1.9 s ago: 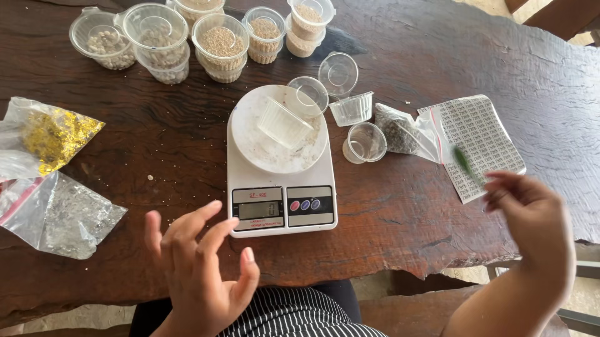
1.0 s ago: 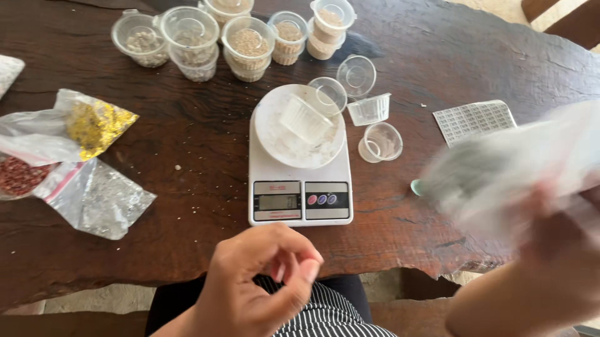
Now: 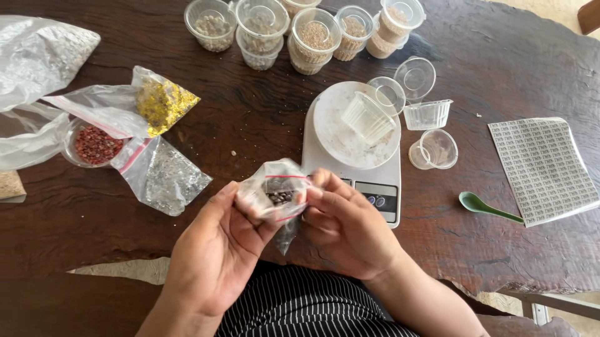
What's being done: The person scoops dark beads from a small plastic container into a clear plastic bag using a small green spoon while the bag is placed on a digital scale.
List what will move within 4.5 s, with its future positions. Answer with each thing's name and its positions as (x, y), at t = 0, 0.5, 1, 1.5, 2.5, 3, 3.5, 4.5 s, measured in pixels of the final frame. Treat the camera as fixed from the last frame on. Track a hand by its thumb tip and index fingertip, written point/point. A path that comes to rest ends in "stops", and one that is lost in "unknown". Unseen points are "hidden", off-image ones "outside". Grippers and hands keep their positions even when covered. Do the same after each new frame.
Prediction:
small green spoon: (487, 208) (487, 208) (487, 208) (490, 215) (284, 172) (305, 164) (298, 151) (420, 98)
zip bag of dark beads: (278, 198) (263, 202) (248, 189) (264, 174) (273, 178) (271, 173) (265, 158) (262, 156)
left hand: (232, 188)/(250, 185) (249, 190)/(253, 198) (224, 169)/(230, 167) (237, 158)/(244, 152) (256, 170)/(270, 148) (249, 162)/(258, 145) (233, 150)/(237, 138) (229, 149)/(231, 138)
right hand: (312, 192)/(318, 191) (279, 205)/(271, 207) (487, 217)/(481, 193) (489, 226)/(497, 216) (291, 176)/(293, 177) (321, 155)/(308, 160) (316, 144)/(302, 147) (449, 98)/(432, 96)

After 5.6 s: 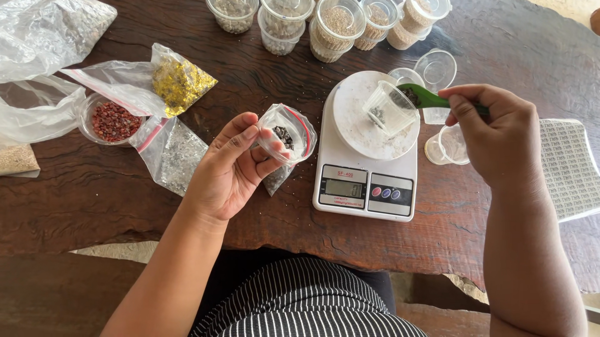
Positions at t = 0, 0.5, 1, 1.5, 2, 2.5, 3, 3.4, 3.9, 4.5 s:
small green spoon: (438, 101) (421, 95) (410, 78) (388, 102) (398, 100) (331, 146) (305, 135) (310, 141) (323, 122) (335, 111)
left hand: (252, 133)/(254, 121) (251, 133)/(254, 121) (252, 133)/(254, 121) (253, 134)/(255, 122) (254, 134)/(256, 121) (255, 135)/(259, 122) (258, 139)/(263, 123) (261, 140)/(266, 122) (254, 134)/(257, 115) (252, 132)/(254, 115)
right hand: (455, 98)/(443, 96) (444, 103)/(435, 96) (395, 120)/(413, 83) (388, 127)/(391, 114) (394, 129)/(408, 113) (352, 153)/(341, 141) (322, 135)/(313, 134) (321, 133)/(309, 138) (342, 114)/(324, 120) (358, 104)/(341, 106)

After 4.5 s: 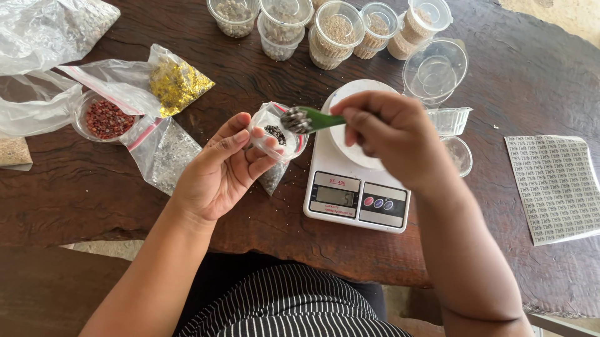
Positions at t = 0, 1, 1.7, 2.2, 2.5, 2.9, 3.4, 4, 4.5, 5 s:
small green spoon: (327, 120) (452, 105) (452, 104) (449, 103) (451, 101) (452, 100) (448, 102) (449, 100) stops
right hand: (350, 114)/(334, 115) (472, 94)/(458, 99) (471, 93)/(456, 97) (468, 92)/(454, 95) (471, 91)/(456, 93) (472, 89)/(457, 93) (469, 91)/(454, 95) (470, 90)/(456, 92) (477, 89)/(460, 90) (473, 86)/(458, 89)

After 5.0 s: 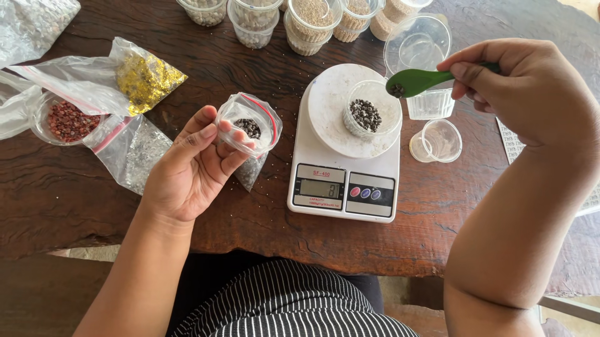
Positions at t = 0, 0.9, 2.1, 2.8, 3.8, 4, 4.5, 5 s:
small green spoon: (436, 78) (286, 134) (303, 120) (432, 67) (434, 84) stops
zip bag of dark beads: (249, 132) (260, 152) (266, 136) (255, 139) (249, 141) stops
left hand: (212, 132)/(212, 114) (227, 146)/(232, 128) (222, 145)/(223, 125) (215, 138)/(214, 121) (205, 135)/(209, 119) (205, 134)/(209, 119) (210, 136)/(211, 120) (212, 135)/(210, 121)
right hand: (457, 66)/(442, 69) (304, 133)/(289, 126) (322, 111)/(304, 116) (461, 61)/(443, 59) (461, 73)/(439, 79) (458, 72)/(438, 78) stops

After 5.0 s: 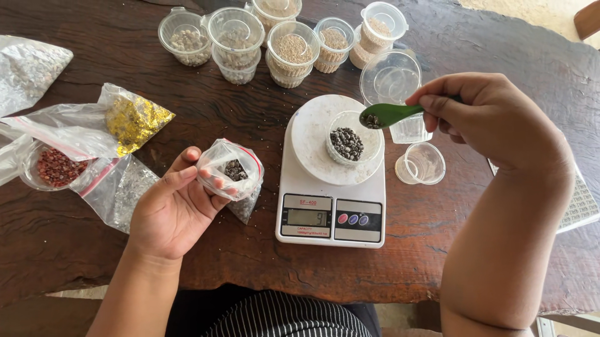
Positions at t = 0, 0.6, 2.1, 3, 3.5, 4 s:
small green spoon: (405, 110) (412, 111) (275, 169) (262, 176) (275, 166) (279, 160)
left hand: (195, 172)/(193, 158) (194, 172)/(193, 157) (206, 175)/(205, 161) (213, 178)/(214, 165) (209, 178)/(208, 164) (206, 176)/(204, 162)
right hand: (426, 100)/(408, 107) (433, 100)/(414, 107) (289, 171)/(286, 167) (271, 173)/(271, 175) (288, 157)/(279, 162) (297, 151)/(287, 157)

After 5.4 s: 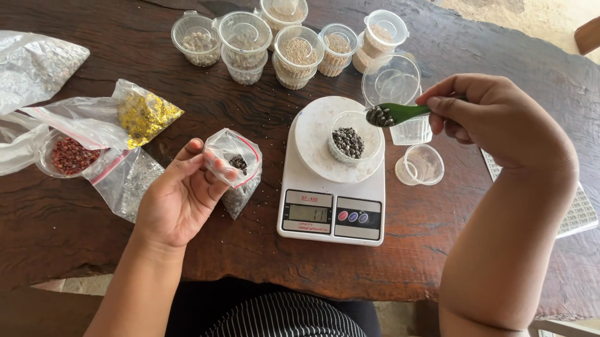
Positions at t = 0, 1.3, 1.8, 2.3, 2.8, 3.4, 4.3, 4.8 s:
small green spoon: (411, 111) (408, 113) (406, 112) (404, 113) (406, 113) (406, 113) (404, 112) (395, 116)
right hand: (436, 103)/(419, 106) (429, 104)/(413, 110) (424, 103)/(409, 109) (421, 104)/(409, 109) (426, 103)/(411, 109) (425, 103)/(412, 109) (422, 104)/(409, 108) (411, 107)/(400, 114)

